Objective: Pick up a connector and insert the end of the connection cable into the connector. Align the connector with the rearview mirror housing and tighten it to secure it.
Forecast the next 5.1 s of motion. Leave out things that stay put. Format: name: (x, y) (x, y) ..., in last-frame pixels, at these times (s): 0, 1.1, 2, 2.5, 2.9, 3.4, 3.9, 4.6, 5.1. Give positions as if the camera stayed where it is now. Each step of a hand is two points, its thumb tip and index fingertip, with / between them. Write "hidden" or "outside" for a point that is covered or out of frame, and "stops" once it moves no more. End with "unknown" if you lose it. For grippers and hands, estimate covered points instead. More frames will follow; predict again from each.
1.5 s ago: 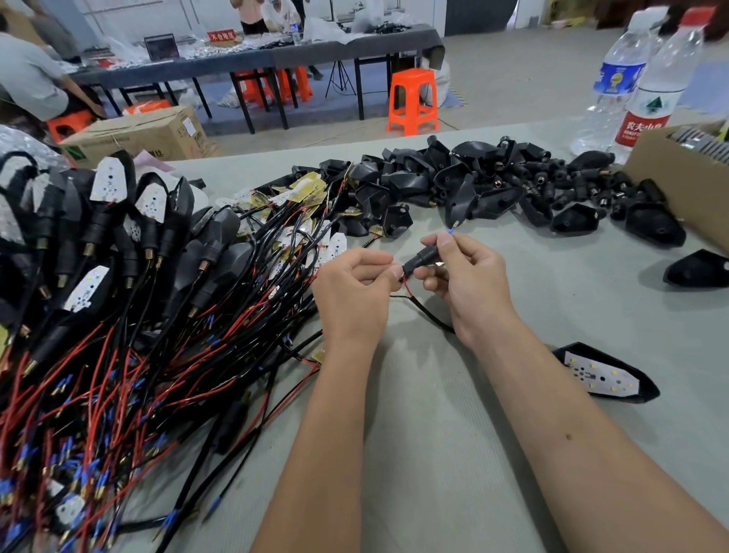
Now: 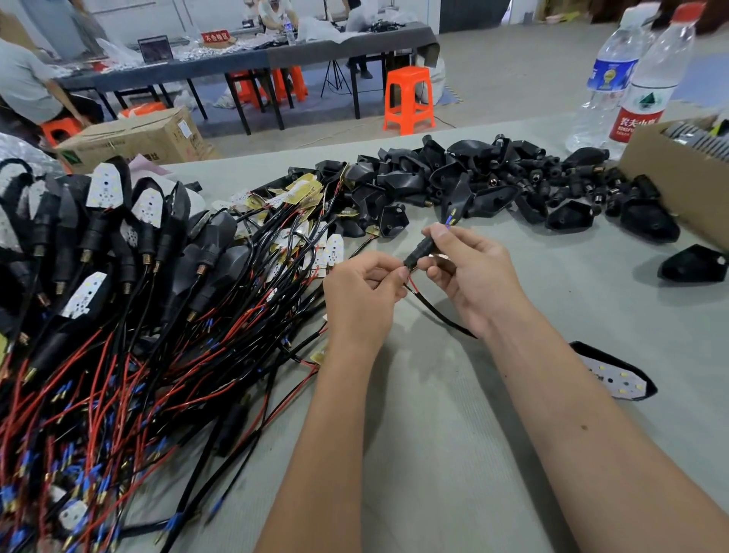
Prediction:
black cylindrical connector: (419, 253) (433, 258) (417, 271) (371, 270) (364, 265) (375, 268) (368, 258) (352, 256) (375, 264)
black mirror housing with cable: (613, 374) (631, 385) (652, 404) (600, 362) (592, 358) (591, 364) (508, 339) (484, 322) (462, 321)
left hand: (400, 273)/(407, 270) (427, 275)/(425, 271) (432, 300)/(428, 289) (369, 251)/(378, 269) (364, 256)/(367, 266) (381, 264)/(381, 270) (373, 261)/(375, 259) (358, 256)/(359, 257) (381, 264)/(380, 267)
right hand: (432, 229)/(425, 237) (439, 221)/(422, 234) (437, 220)/(431, 228) (403, 285)/(399, 287) (401, 279)/(399, 278) (410, 280)/(407, 282) (402, 269)/(408, 274) (423, 283)/(422, 289) (402, 282)/(400, 285)

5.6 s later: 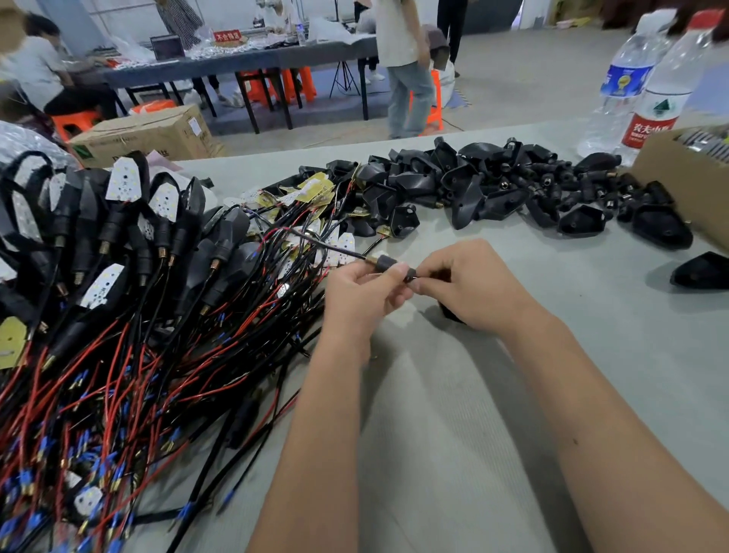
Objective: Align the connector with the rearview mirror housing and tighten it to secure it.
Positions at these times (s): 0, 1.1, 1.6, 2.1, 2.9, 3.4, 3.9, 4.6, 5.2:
black cylindrical connector: (394, 268) (367, 266) (391, 286) hidden hidden (417, 303) (413, 298) (413, 280) (423, 286)
black mirror housing with cable: (453, 311) (442, 279) (451, 311) (513, 314) (487, 304) (472, 299) (472, 277) (474, 263) (483, 264)
left hand: (400, 270)/(397, 271) (324, 247)/(342, 249) (313, 247)/(312, 248) (316, 239)/(339, 242) (301, 235)/(325, 242) (277, 250)/(216, 261) (411, 315)/(413, 292) (397, 286)/(407, 270) (405, 290)/(418, 277)
right hand: (416, 284)/(424, 294) (424, 277)/(410, 274) (421, 273)/(405, 263) (371, 274)/(378, 288) (397, 295)/(398, 295) (445, 327)/(451, 291) (452, 300)/(447, 271) (448, 280)/(451, 255) (452, 275)/(460, 256)

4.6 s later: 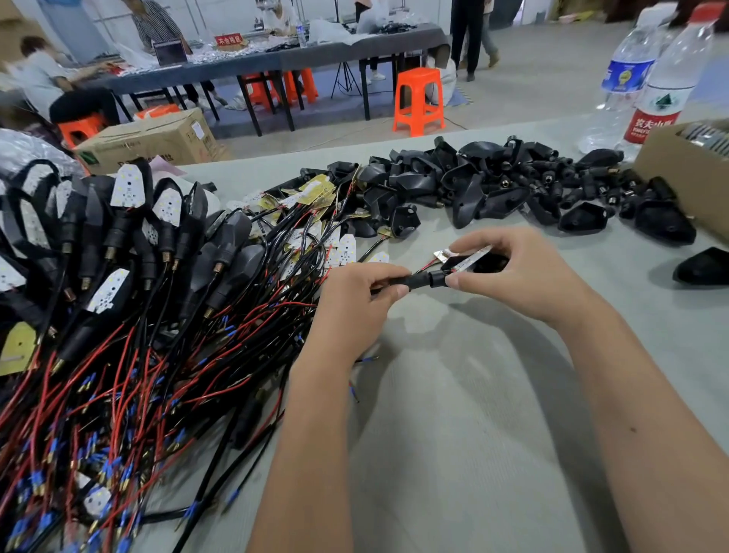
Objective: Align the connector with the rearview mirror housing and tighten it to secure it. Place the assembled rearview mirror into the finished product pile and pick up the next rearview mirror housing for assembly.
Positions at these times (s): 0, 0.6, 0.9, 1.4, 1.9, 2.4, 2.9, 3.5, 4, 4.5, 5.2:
black cylindrical connector: (415, 280) (425, 286) (416, 283) (405, 278) (401, 278) (403, 276) (405, 281) (235, 254) (104, 262) (127, 276) (158, 294)
black mirror housing with cable: (475, 263) (484, 264) (472, 265) (454, 259) (452, 265) (452, 263) (452, 267) (280, 224) (125, 228) (165, 245) (172, 248)
left hand: (399, 287)/(409, 271) (406, 291)/(420, 278) (408, 292)/(413, 275) (402, 293)/(402, 272) (398, 290)/(400, 274) (401, 292)/(403, 268) (413, 291)/(404, 263) (90, 303)/(76, 342) (20, 308)/(7, 305) (121, 295)/(122, 281) (343, 221)/(336, 227)
right hand: (450, 280)/(453, 255) (453, 276)/(462, 256) (440, 270)/(453, 249) (465, 242)/(443, 246) (447, 259)/(441, 247) (446, 259)/(441, 246) (446, 260)/(442, 258) (281, 215)/(296, 201) (126, 227)/(132, 214) (163, 240)/(162, 217) (348, 209)/(351, 213)

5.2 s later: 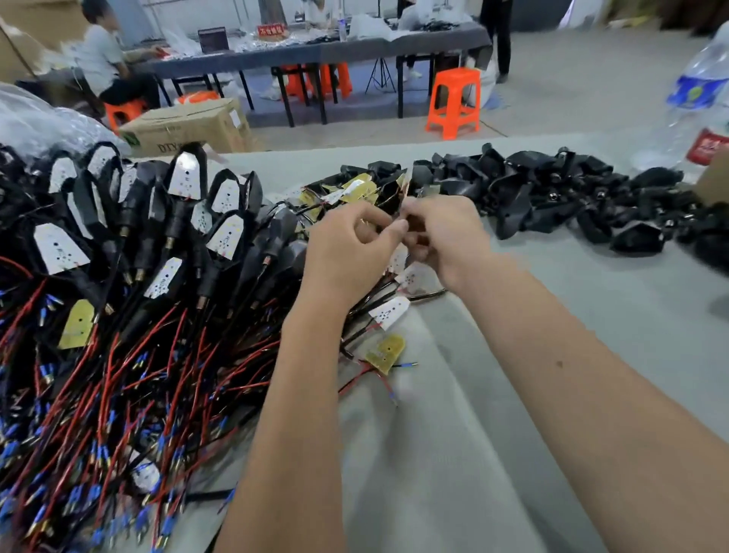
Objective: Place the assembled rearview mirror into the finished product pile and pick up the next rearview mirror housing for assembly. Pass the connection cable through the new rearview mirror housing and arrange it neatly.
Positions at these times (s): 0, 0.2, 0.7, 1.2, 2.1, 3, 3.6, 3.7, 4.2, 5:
cable with LED board: (407, 205) (487, 232) (545, 250) (548, 254) (557, 264) (557, 262) (541, 250) (536, 247) (491, 247) (435, 307)
black mirror housing: (452, 227) (452, 227) (465, 235) (469, 295) (423, 291) (482, 288) (501, 278) (517, 271) (560, 252) (519, 268)
left hand: (401, 224)/(393, 229) (452, 255)/(443, 274) (478, 241)/(458, 251) (485, 266)/(473, 263) (402, 270)/(392, 274) (470, 288)/(452, 275) (443, 281)/(441, 278) (433, 278)/(435, 275) (374, 269)/(374, 264) (423, 271)/(424, 269)
right hand: (404, 211)/(407, 215) (505, 191)/(513, 205) (532, 258)/(519, 252) (528, 257)/(517, 262) (509, 269)/(512, 266) (483, 276)/(490, 278) (481, 284)/(499, 254) (495, 273)/(512, 255) (576, 246)/(581, 258) (508, 282)/(520, 250)

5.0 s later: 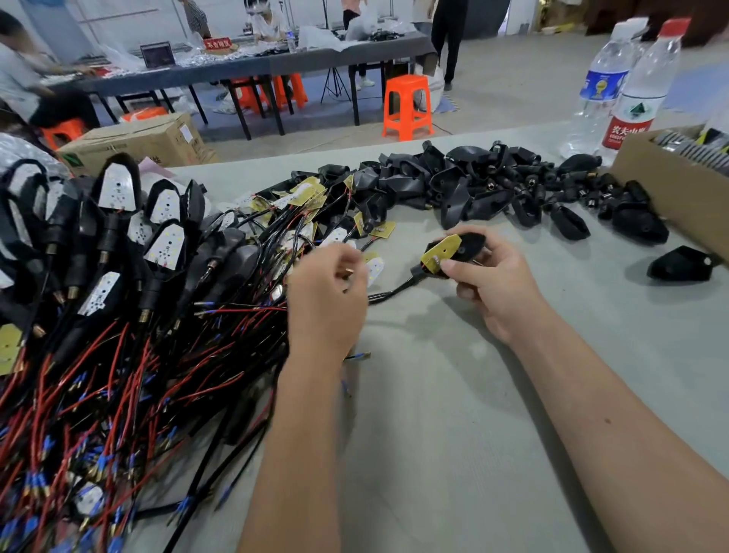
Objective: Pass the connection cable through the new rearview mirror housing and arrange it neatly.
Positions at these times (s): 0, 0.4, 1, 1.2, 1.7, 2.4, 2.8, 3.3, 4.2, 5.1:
cable with LED board: (377, 298) (376, 300) (310, 327) (382, 301) (382, 305) (382, 287) (384, 286) (384, 291) (372, 284) (350, 307)
black mirror housing: (451, 253) (434, 262) (423, 281) (422, 281) (430, 280) (430, 273) (433, 274) (440, 272) (460, 276) (453, 294)
left hand: (359, 264)/(361, 262) (395, 294)/(397, 288) (405, 299)/(396, 293) (405, 297)/(397, 292) (399, 307)/(399, 291) (380, 295)/(376, 283) (385, 292)/(383, 283) (372, 297)/(374, 299) (306, 239)/(316, 240) (228, 256)/(253, 238)
right hand: (440, 267)/(448, 236) (428, 274)/(431, 239) (422, 276)/(438, 278) (427, 276)/(437, 270) (442, 270)/(439, 263) (435, 265)/(430, 255) (433, 270)/(432, 256) (437, 269)/(438, 255) (460, 272)/(463, 269) (462, 289)/(453, 285)

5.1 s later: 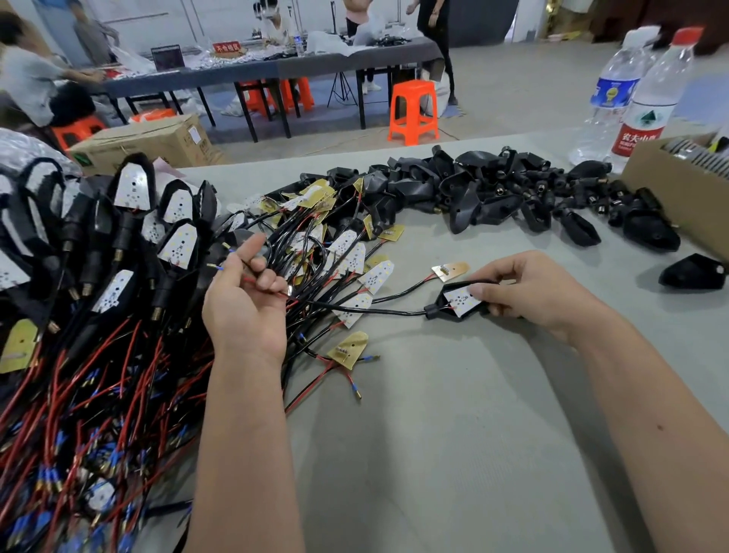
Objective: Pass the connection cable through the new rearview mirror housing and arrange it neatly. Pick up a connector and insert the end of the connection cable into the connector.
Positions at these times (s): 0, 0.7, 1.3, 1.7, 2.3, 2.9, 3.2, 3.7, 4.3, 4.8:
cable with LED board: (359, 310) (357, 320) (318, 313) (401, 335) (508, 312) (456, 327) (428, 347) (419, 357) (413, 352) (420, 333)
black mirror housing: (464, 299) (447, 285) (447, 285) (483, 285) (615, 278) (575, 290) (525, 325) (542, 312) (535, 313) (560, 329)
black cylindrical connector: hidden hidden hidden hidden hidden hidden (460, 224) (430, 261) (424, 261) (434, 249)
left hand: (239, 257)/(264, 240) (251, 255)/(266, 250) (261, 243)/(281, 241) (372, 236)/(390, 244) (475, 234)/(497, 234) (436, 251)/(443, 253) (405, 267)/(411, 269) (402, 283)/(401, 292) (393, 282)/(401, 271) (394, 276)/(390, 273)
right hand: (471, 293)/(462, 290) (357, 255)/(358, 255) (322, 308)/(335, 314) (482, 237)/(479, 245) (566, 194)/(558, 195) (564, 201)/(564, 188) (468, 215)/(466, 207) (444, 260)/(436, 242) (437, 257)/(434, 241) (444, 244)/(440, 237)

